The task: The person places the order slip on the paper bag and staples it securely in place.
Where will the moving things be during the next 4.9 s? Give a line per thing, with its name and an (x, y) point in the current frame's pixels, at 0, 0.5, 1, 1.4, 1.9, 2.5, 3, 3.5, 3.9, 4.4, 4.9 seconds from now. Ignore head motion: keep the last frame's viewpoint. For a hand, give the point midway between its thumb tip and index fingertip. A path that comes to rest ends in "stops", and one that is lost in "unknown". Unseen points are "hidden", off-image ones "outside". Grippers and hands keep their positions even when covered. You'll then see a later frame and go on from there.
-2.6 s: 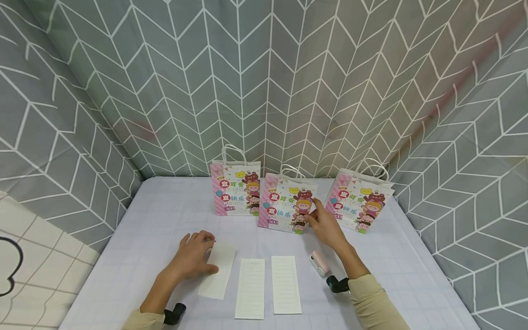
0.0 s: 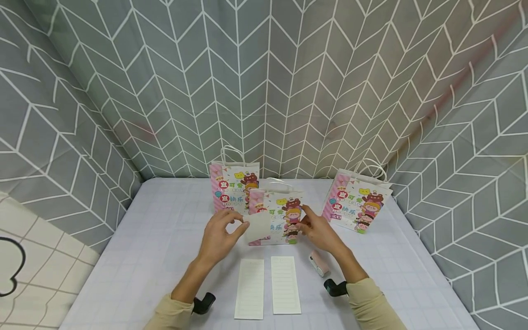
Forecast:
white paper order slip: (257, 226) (266, 220) stops
left hand: (244, 226) (251, 219) (256, 213) (256, 209) (257, 202) (262, 202) (262, 201) (263, 203) (256, 202) stops
right hand: (296, 217) (293, 219) (291, 219) (290, 220) (290, 220) (290, 220) (287, 218) (279, 202) stops

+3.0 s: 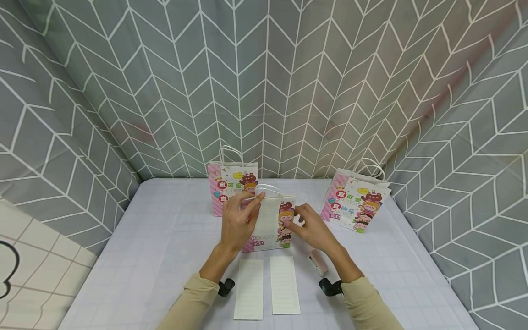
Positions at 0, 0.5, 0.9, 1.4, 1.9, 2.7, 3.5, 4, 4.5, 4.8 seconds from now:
right hand: (286, 218) (278, 202) (278, 202) (278, 202) (278, 202) (295, 207) (320, 255) (317, 265) stops

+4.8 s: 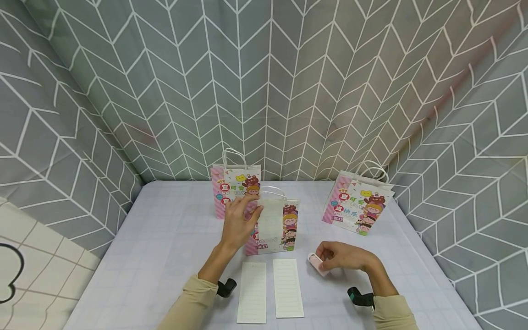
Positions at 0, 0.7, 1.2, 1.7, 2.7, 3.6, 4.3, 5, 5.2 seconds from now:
small pink stapler: (318, 264) (317, 244) (316, 228) (319, 213) (307, 192) (285, 188) (274, 195) stops
right hand: (319, 267) (314, 247) (313, 231) (317, 215) (302, 192) (285, 185) (269, 191) (267, 197) (268, 201)

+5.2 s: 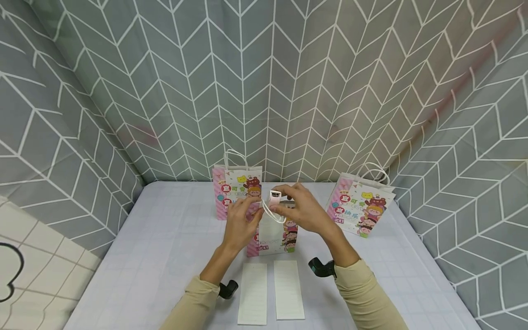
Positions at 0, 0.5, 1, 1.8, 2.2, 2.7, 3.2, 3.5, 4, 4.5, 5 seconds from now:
left hand: (261, 207) (262, 207) (270, 207) (268, 202) (266, 203) (269, 203) (271, 204) (271, 206) stops

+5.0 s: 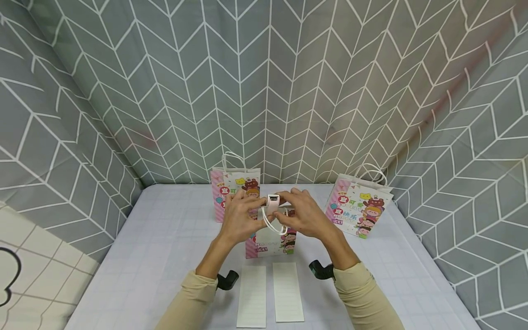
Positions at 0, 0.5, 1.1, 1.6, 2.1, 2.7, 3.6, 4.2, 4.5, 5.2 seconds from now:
pink cartoon paper bag: (271, 231) (272, 231) (271, 231) (271, 231) (269, 230) (253, 229) (211, 224) (187, 224) (180, 223) (172, 221)
white paper order slip: (269, 226) (269, 226) (269, 226) (269, 226) (267, 224) (251, 222) (210, 217) (186, 218) (179, 216) (170, 214)
small pink stapler: (273, 203) (273, 203) (273, 203) (277, 200) (288, 194) (303, 195) (309, 230) (316, 244) (319, 247) (320, 247)
left hand: (270, 210) (270, 210) (268, 209) (259, 215) (250, 220) (233, 216) (187, 211) (159, 214) (150, 215) (139, 216)
right hand: (272, 209) (272, 209) (271, 209) (275, 204) (288, 197) (302, 199) (308, 232) (318, 243) stops

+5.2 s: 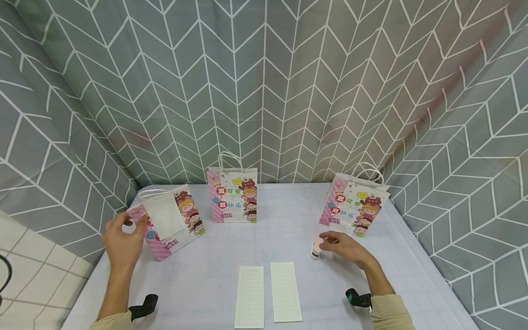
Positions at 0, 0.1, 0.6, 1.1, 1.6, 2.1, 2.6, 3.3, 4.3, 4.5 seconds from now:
pink cartoon paper bag: (354, 204) (354, 204) (354, 204) (354, 204) (354, 204) (354, 204) (353, 206) (353, 206) (340, 202) (329, 203)
left hand: (134, 218) (131, 215) (110, 212) (146, 215) (208, 234) (235, 265) (242, 280) (241, 282) (240, 274) (242, 271)
right hand: (319, 244) (319, 245) (328, 229) (363, 212) (392, 206) (383, 206) (381, 211) (376, 215) (361, 211) (351, 211)

